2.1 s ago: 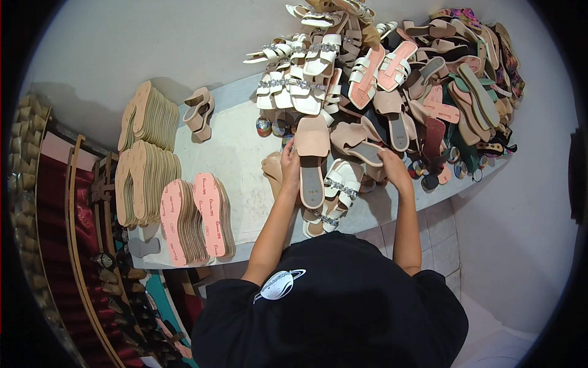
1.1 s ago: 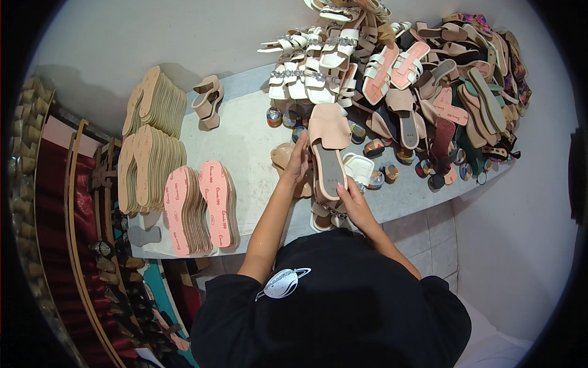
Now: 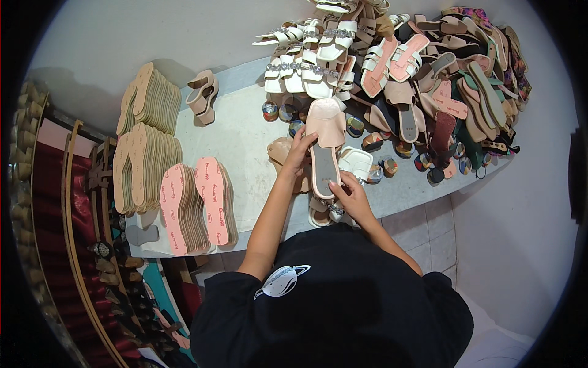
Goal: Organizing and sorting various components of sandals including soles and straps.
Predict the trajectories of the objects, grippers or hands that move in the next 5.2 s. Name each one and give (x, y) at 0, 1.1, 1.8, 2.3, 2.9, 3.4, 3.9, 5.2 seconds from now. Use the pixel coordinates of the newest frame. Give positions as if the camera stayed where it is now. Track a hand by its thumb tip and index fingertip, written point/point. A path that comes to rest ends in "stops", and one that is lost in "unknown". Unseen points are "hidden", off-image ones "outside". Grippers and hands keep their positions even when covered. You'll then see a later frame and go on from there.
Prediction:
beige block-heel sandal with grey insole: (325, 149) (325, 154) (276, 135) (179, 99) (173, 84) (182, 87) (182, 95) (174, 93)
left hand: (314, 134)/(310, 126) (322, 133)/(317, 132) (261, 116)/(256, 112) (195, 155)/(155, 135) (183, 111)/(156, 100) (191, 108)/(169, 101) (191, 114)/(169, 111) (193, 110)/(171, 110)
right hand: (332, 185)/(330, 175) (335, 129)/(333, 133) (281, 107)/(284, 110) (194, 74)/(199, 78) (182, 70)/(186, 73) (189, 76)/(197, 78) (188, 82)/(198, 80) (213, 88)/(234, 87)

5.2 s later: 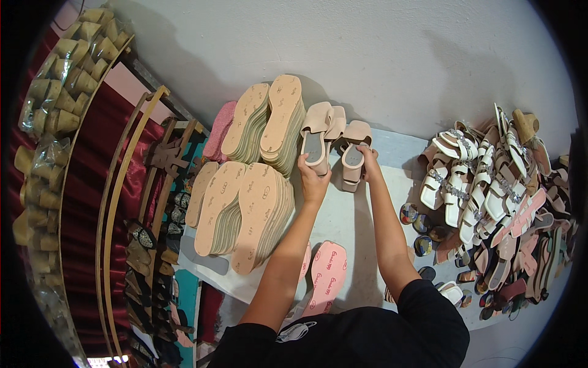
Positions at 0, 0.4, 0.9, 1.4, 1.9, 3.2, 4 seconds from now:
beige block-heel sandal with grey insole: (334, 133) (337, 137) (341, 149) hidden hidden hidden hidden
beige block-heel sandal with grey insole: (315, 134) (318, 137) (325, 146) (322, 147) (327, 146) stops
stacked pair of beige heeled sandals: (354, 155) (366, 155) (370, 155) (368, 150) stops
left hand: (330, 167)/(305, 155) (330, 169)/(309, 154) (336, 179)/(316, 160) (330, 172)/(306, 156) (330, 175)/(311, 158) (329, 176)/(308, 160) (333, 178)/(307, 160)
right hand: (358, 148)/(373, 152) (371, 150)/(384, 152) (367, 148)/(390, 144) (330, 138)/(341, 132) (337, 143)/(346, 132) (334, 135)/(339, 125) (335, 136)/(341, 127)

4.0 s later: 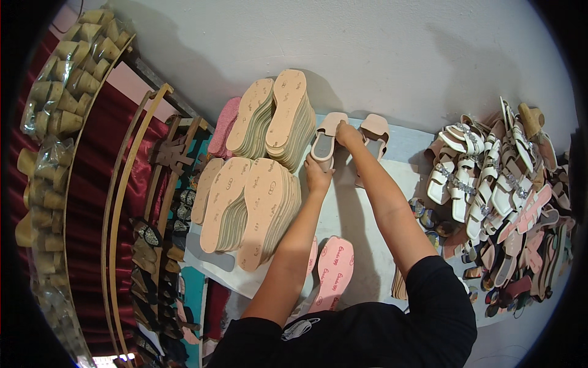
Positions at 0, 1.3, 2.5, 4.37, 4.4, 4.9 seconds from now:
stacked pair of beige heeled sandals: (373, 143) (362, 143) (357, 155) stops
stack of pink printed soles: (333, 273) (333, 273) (333, 273) (339, 277) (339, 278) (359, 240)
left hand: (337, 172)/(310, 154) (366, 177)/(357, 151) (352, 229)/(328, 197) (334, 285)/(334, 281) (334, 285)/(335, 282) (354, 243)/(356, 243)
right hand: (338, 130)/(343, 121) (366, 147)/(378, 140) (372, 210)/(382, 199) (350, 285)/(343, 284) (351, 286)/(344, 284) (372, 248)/(364, 247)

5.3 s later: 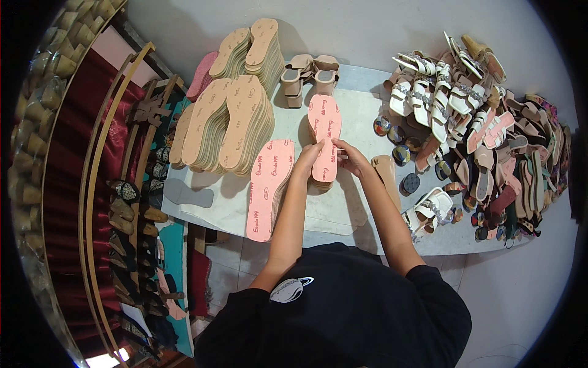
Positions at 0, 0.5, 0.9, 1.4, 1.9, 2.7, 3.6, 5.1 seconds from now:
stack of pink printed soles: (268, 190) (268, 190) (268, 190) (268, 190) (268, 190) (268, 190) (276, 188) (293, 129)
left hand: (322, 140)/(328, 147) (319, 134)/(322, 140) (322, 133)/(322, 139) (326, 134)/(328, 138) (329, 139)/(315, 141) (242, 204)/(240, 198) (260, 196)/(262, 190) (277, 131)/(287, 130)
right hand: (335, 141)/(330, 146) (331, 138)/(329, 146) (333, 137)/(331, 145) (338, 137)/(337, 146) (340, 140)/(336, 148) (298, 194)/(303, 189) (278, 197)/(294, 183) (301, 127)/(293, 132)

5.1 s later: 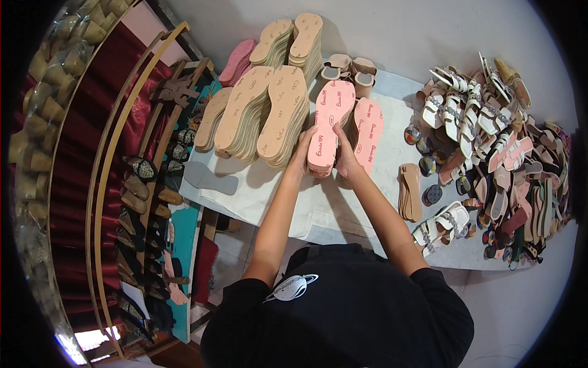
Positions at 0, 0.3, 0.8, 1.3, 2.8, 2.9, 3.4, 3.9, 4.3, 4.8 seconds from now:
stack of pink printed soles: (367, 134) (367, 134) (367, 134) (367, 134) (367, 134) (367, 134) (363, 140) (358, 139) stops
left hand: (313, 127)/(321, 127) (311, 128)/(317, 128) (307, 130)/(317, 129) (299, 150)/(312, 147) (342, 192)/(326, 174) (351, 187)/(337, 164) (349, 159)/(344, 151) (346, 159)/(347, 149) (344, 160)/(344, 151) (366, 181)/(352, 162)
right hand: (339, 125)/(326, 129) (335, 124)/(326, 130) (331, 126)/(321, 129) (327, 127)/(318, 132) (364, 146)/(359, 140) (376, 147)/(372, 141) (375, 152)/(373, 146) (368, 152)/(367, 143) (367, 152)/(366, 143) (382, 176)/(385, 167)

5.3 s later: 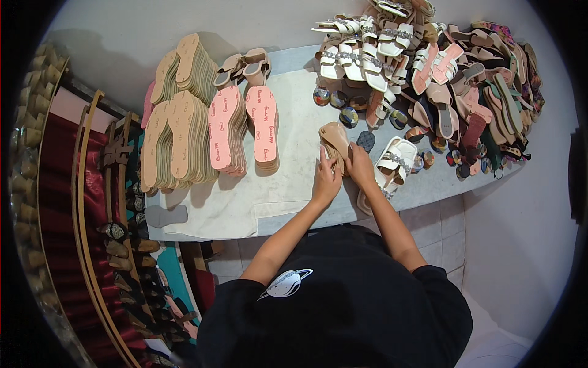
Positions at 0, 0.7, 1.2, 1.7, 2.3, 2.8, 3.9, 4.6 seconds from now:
tan leather strap piece: (338, 144) (342, 149) (339, 156) (291, 201) (278, 195) (274, 202) (274, 202) hidden
tan leather strap piece: hidden hidden (350, 146) (350, 146) (350, 146) (350, 147) (281, 200) (277, 191)
left hand: (337, 167)/(322, 148) (341, 167)/(331, 154) (339, 169)/(334, 163) (288, 214)/(285, 211) (289, 208)/(284, 199) (344, 176)/(341, 154) (275, 211)/(274, 204) (297, 201)/(295, 189)
right hand: (348, 158)/(353, 144) (355, 155)/(356, 153) (350, 158)/(349, 157) (298, 204)/(299, 203) (301, 193)/(306, 192) (358, 159)/(363, 149) (288, 212)/(287, 200) (318, 189)/(318, 178)

